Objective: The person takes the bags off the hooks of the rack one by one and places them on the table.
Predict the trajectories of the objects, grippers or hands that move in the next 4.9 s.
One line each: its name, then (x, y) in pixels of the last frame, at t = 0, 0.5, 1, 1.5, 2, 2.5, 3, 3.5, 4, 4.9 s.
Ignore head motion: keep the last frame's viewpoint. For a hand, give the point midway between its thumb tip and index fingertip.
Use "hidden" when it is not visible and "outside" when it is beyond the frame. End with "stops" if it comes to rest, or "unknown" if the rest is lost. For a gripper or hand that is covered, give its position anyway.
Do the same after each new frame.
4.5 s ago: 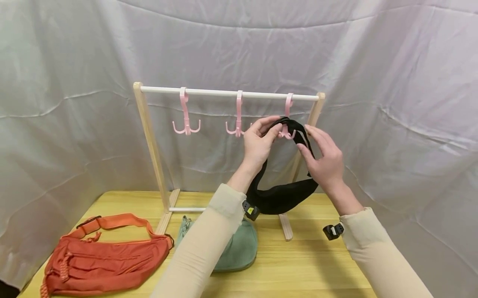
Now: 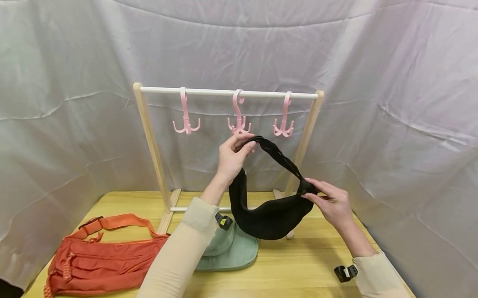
black crescent shoulder bag: (270, 220) (277, 222) (280, 221) (283, 223) (285, 226) (285, 228) (281, 228) (284, 233) (289, 244) (309, 259)
left hand: (256, 139) (252, 149) (249, 159) (248, 172) (247, 183) (240, 185) (235, 185) (239, 193) (248, 200) (267, 218)
right hand: (307, 189) (311, 189) (314, 185) (314, 183) (314, 183) (318, 183) (323, 187) (330, 195) (337, 202) (346, 210)

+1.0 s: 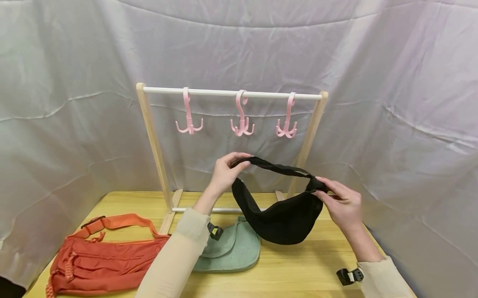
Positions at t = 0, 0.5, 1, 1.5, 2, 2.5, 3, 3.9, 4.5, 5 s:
black crescent shoulder bag: (282, 223) (285, 226) (287, 229) (287, 231) (283, 230) (286, 236) (292, 246) (312, 261) (317, 266) (323, 268)
left hand: (252, 160) (251, 173) (249, 184) (242, 186) (237, 186) (242, 194) (250, 201) (269, 219) (272, 227) (276, 232)
right hand: (317, 187) (317, 185) (317, 185) (322, 185) (327, 188) (333, 197) (341, 205) (350, 213) (349, 225) (349, 228)

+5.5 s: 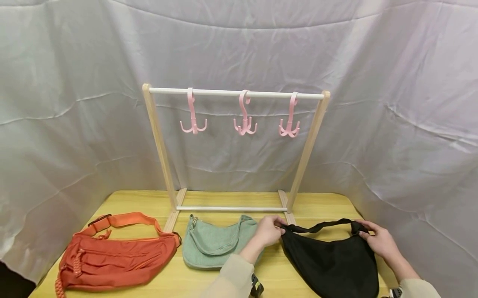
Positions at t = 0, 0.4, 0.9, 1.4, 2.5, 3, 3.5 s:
left hand: (286, 229) (288, 228) (290, 228) (291, 225) (261, 201) (234, 193) (207, 189)
right hand: (359, 225) (360, 225) (362, 226) (363, 225) (343, 199) (330, 199) (321, 200)

